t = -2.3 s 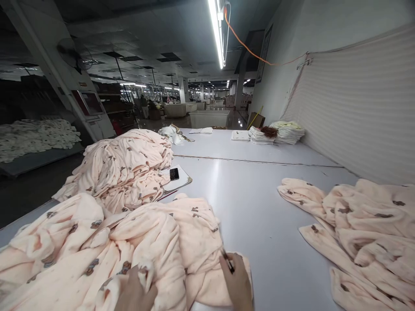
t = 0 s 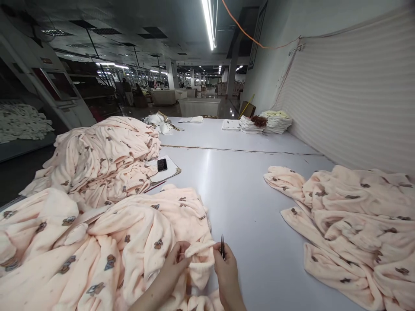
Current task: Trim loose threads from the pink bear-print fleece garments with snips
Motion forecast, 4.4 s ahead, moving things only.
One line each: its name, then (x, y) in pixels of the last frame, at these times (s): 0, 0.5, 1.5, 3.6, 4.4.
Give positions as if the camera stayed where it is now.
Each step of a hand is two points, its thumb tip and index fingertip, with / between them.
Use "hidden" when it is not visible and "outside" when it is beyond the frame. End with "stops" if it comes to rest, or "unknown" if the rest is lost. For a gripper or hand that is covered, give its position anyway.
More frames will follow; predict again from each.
black thread snips: (222, 247) (214, 251) (207, 264) (211, 217) (205, 221)
pink bear-print fleece garment: (159, 244) (155, 245) (157, 243) (159, 221) (158, 219)
left hand: (194, 255)/(193, 250) (189, 275)/(192, 236) unknown
right hand: (215, 247)/(216, 252) (204, 256)/(201, 254) (200, 261)/(201, 260) (204, 217)/(204, 218) (199, 219)/(199, 224)

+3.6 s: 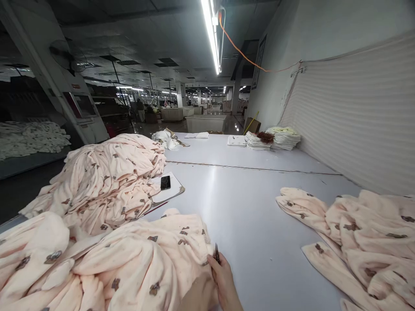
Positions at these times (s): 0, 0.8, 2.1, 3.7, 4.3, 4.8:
black thread snips: (217, 255) (210, 261) (197, 261) (194, 269) (212, 233) (212, 246)
pink bear-print fleece garment: (156, 259) (155, 257) (154, 252) (152, 252) (159, 241) (154, 242)
right hand: (208, 255)/(208, 256) (203, 257)/(203, 266) (193, 261)/(189, 256) (192, 268)/(189, 262) (206, 234)/(205, 235) (203, 247)/(205, 243)

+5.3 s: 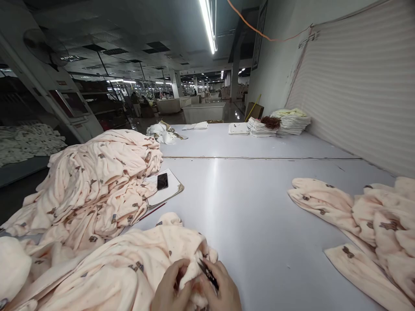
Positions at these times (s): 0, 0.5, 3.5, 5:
black thread snips: (208, 274) (207, 263) outside outside
pink bear-print fleece garment: (143, 270) (139, 274) outside outside
left hand: (190, 279)/(192, 268) (191, 273)/(195, 284) outside outside
right hand: (204, 277)/(203, 259) (207, 266)/(207, 263) outside/(222, 299) outside

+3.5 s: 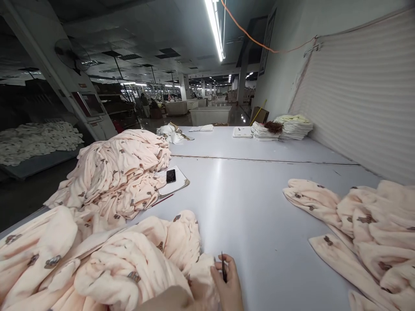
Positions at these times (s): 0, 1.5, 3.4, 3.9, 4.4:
black thread snips: (224, 269) (207, 273) (208, 233) (203, 260) (212, 248)
left hand: (192, 285)/(193, 284) (187, 274)/(189, 275) unknown
right hand: (212, 268)/(218, 262) (202, 277)/(198, 277) (203, 233)/(204, 238) (197, 259)/(193, 262) (204, 246)/(202, 248)

